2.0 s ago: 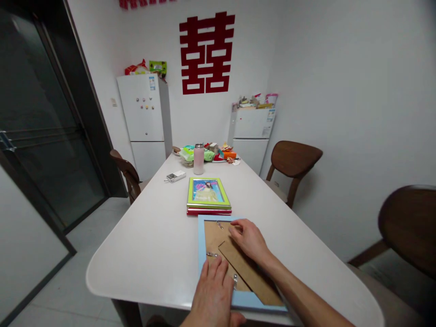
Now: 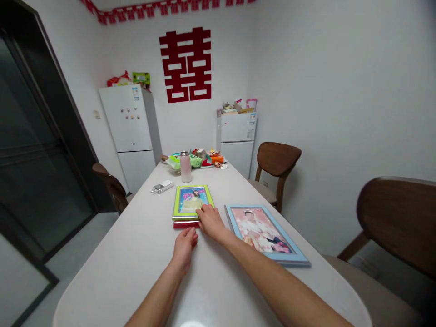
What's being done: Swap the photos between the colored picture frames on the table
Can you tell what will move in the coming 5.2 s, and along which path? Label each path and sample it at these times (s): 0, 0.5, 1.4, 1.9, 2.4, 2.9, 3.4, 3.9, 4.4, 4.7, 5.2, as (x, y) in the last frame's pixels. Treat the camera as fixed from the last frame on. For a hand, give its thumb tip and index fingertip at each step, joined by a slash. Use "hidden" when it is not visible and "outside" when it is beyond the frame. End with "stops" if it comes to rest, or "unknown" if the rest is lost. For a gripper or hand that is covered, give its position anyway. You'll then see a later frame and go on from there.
lime green picture frame: (193, 201) (201, 250) (205, 276) stops
light brown backing board with stand: hidden hidden (204, 273) (204, 270) (204, 270) (204, 270) (204, 270) (204, 270) (200, 271) (197, 266) (144, 269)
photo of woman in yellow dress with cream backing sheet: (193, 200) (204, 248) hidden hidden hidden hidden hidden hidden hidden hidden (204, 271)
left hand: (197, 225)/(197, 228) (191, 262)/(191, 248) outside/(227, 310) (186, 295)/(182, 265) (177, 292)/(177, 263) (173, 295)/(177, 263) (174, 295)/(177, 262) (173, 296)/(177, 263) (175, 295)/(176, 262) (179, 279)/(175, 259) (136, 268)/(140, 266)
right hand: (198, 223)/(196, 215) (208, 231)/(207, 215) (229, 271)/(224, 255) (222, 260)/(217, 259) (183, 271)/(185, 276) (187, 270)/(183, 269) (197, 298)/(193, 297) (192, 238)/(192, 237) (203, 286)/(200, 264) (204, 275)/(200, 258) (222, 266)/(223, 251)

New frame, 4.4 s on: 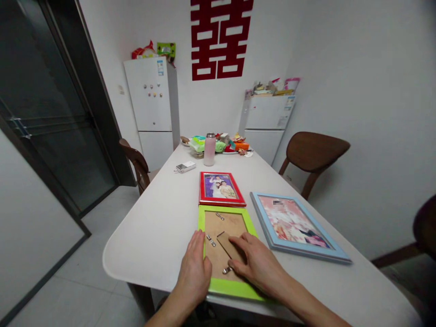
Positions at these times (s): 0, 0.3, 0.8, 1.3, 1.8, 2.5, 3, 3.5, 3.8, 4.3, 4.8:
light brown backing board with stand: (230, 244) (231, 240) (183, 233) (173, 242) (164, 242) stops
photo of woman in yellow dress with cream backing sheet: hidden hidden (232, 246) (235, 247) (236, 241) (194, 242) (197, 244) (199, 240) (209, 214) (244, 243) (235, 243)
left hand: (204, 260)/(205, 234) (211, 247)/(205, 230) (172, 231)/(173, 231) (158, 239)/(151, 223) (257, 290)/(253, 246) (174, 256)/(171, 235) (177, 258)/(175, 238) (192, 276)/(198, 244) (197, 241)/(201, 224) (212, 249)/(204, 229) (220, 280)/(219, 250)
right hand: (233, 258)/(229, 239) (237, 249)/(231, 233) (253, 244)/(252, 231) (262, 247)/(258, 224) (255, 239)/(258, 218) (258, 241)/(257, 229) (237, 239)/(235, 229) (213, 232)/(217, 238) (221, 220)/(213, 221) (255, 225)/(247, 215) (243, 223)/(238, 223)

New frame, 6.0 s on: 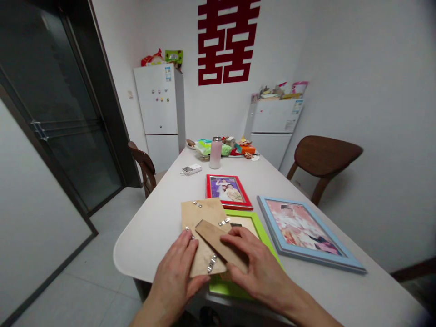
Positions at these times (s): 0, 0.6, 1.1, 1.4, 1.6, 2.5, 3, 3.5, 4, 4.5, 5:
lime green picture frame: (244, 250) (244, 250) (244, 250) (244, 250) (244, 250) (244, 250) (244, 250) (244, 250) (244, 250) (245, 249) (285, 234)
light brown backing board with stand: (208, 236) (242, 246) (241, 245) (241, 245) (241, 245) (241, 245) (241, 245) (241, 245) (241, 245) (242, 247) (274, 232)
left hand: (205, 276)/(198, 242) (239, 282)/(233, 253) (234, 276)/(233, 255) (243, 302)/(235, 259) (242, 302)/(236, 262) (237, 302)/(233, 272) (239, 304)/(232, 280) (237, 307)/(232, 279) (237, 307)/(232, 277) (242, 299)/(238, 280) (284, 288)/(268, 267)
right hand: (235, 266)/(219, 242) (267, 279)/(254, 257) (260, 277)/(249, 256) (262, 246)/(254, 242) (260, 239)/(254, 242) (255, 286)/(239, 281) (233, 245)/(224, 244) (228, 246)/(218, 244) (230, 215)/(232, 218) (264, 220)/(259, 217) (268, 244)/(255, 240)

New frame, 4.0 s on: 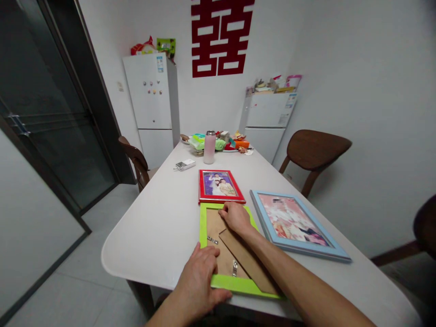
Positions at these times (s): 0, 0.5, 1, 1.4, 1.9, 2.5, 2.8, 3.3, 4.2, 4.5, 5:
lime green picture frame: (233, 244) (235, 246) (272, 230) (305, 216) (297, 217) stops
red picture frame: (220, 184) (220, 184) (220, 184) (220, 184) (220, 184) (217, 189) (218, 208) (231, 252) (228, 246) stops
light brown backing board with stand: (232, 243) (233, 243) (263, 228) hidden hidden hidden hidden hidden hidden hidden hidden
photo of woman in yellow dress with cream backing sheet: hidden hidden hidden (305, 215) (296, 216) stops
purple wedding photo with cream backing sheet: (220, 183) (220, 183) (220, 183) (220, 183) (220, 183) (217, 188) (218, 206) hidden hidden hidden hidden
left hand: (227, 303)/(222, 274) (232, 296)/(228, 276) (272, 286)/(256, 265) (292, 237)/(274, 207) (281, 234)/(270, 216) (213, 206)/(213, 208) (205, 216)/(204, 209) (257, 308)/(261, 278) (233, 309)/(225, 267) (227, 311)/(218, 274) (226, 306)/(218, 275)
right hand: (221, 211)/(223, 214) (255, 215)/(250, 213) (257, 240)/(245, 236) (321, 217)/(321, 206) (317, 214)/(313, 207) (218, 209)/(216, 205) (222, 219)/(219, 208) (254, 239)/(243, 224) (246, 238)/(242, 240) (241, 243)/(235, 238) (224, 263)/(220, 265)

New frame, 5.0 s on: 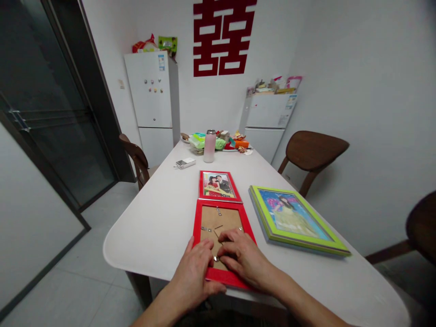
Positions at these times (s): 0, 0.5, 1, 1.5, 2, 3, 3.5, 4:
red picture frame: (225, 240) (225, 240) (225, 240) (225, 240) (225, 240) (236, 237) (231, 241) (231, 242)
brown backing board with stand: (225, 237) (225, 237) (225, 237) (225, 236) (192, 231) (170, 233) stops
purple wedding photo with cream backing sheet: hidden hidden hidden hidden (232, 238) (233, 232) (191, 228) (193, 236)
left hand: (224, 296)/(217, 267) (225, 296)/(219, 260) (224, 297)/(219, 254) (224, 278)/(217, 251) (182, 224)/(180, 217) (256, 233)/(231, 204) (179, 216)/(176, 196) (170, 230)/(171, 214)
right hand: (223, 256)/(219, 257) (206, 223)/(206, 225) (219, 213)/(217, 210) (234, 247)/(229, 229) (239, 234)/(235, 223) (252, 223)/(255, 204) (252, 230)/(250, 216) (249, 235)/(247, 230)

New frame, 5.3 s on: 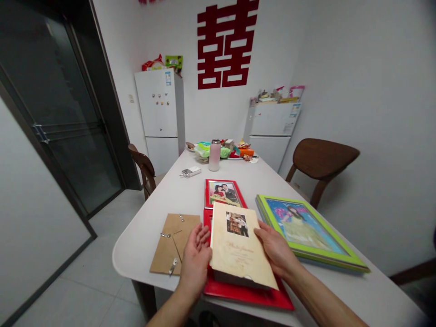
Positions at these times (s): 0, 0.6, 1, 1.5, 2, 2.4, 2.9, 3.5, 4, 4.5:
brown backing board with stand: (177, 243) (177, 243) (178, 242) (175, 240) (232, 245) stops
left hand: (212, 250)/(204, 224) (226, 278)/(224, 249) (195, 277)/(194, 245) (168, 273)/(168, 243) (228, 285)/(221, 244) (231, 280)/(227, 253) (228, 276)/(225, 253) (221, 268)/(225, 253) (218, 267)/(225, 253) (217, 267)/(226, 252)
right hand: (249, 231)/(243, 216) (247, 230)/(243, 227) (232, 234)/(231, 227) (187, 268)/(183, 240) (257, 272)/(247, 250) (257, 277)/(247, 256) (253, 245)/(247, 245) (243, 278)/(229, 273) (237, 258)/(223, 253) (221, 244)/(215, 246)

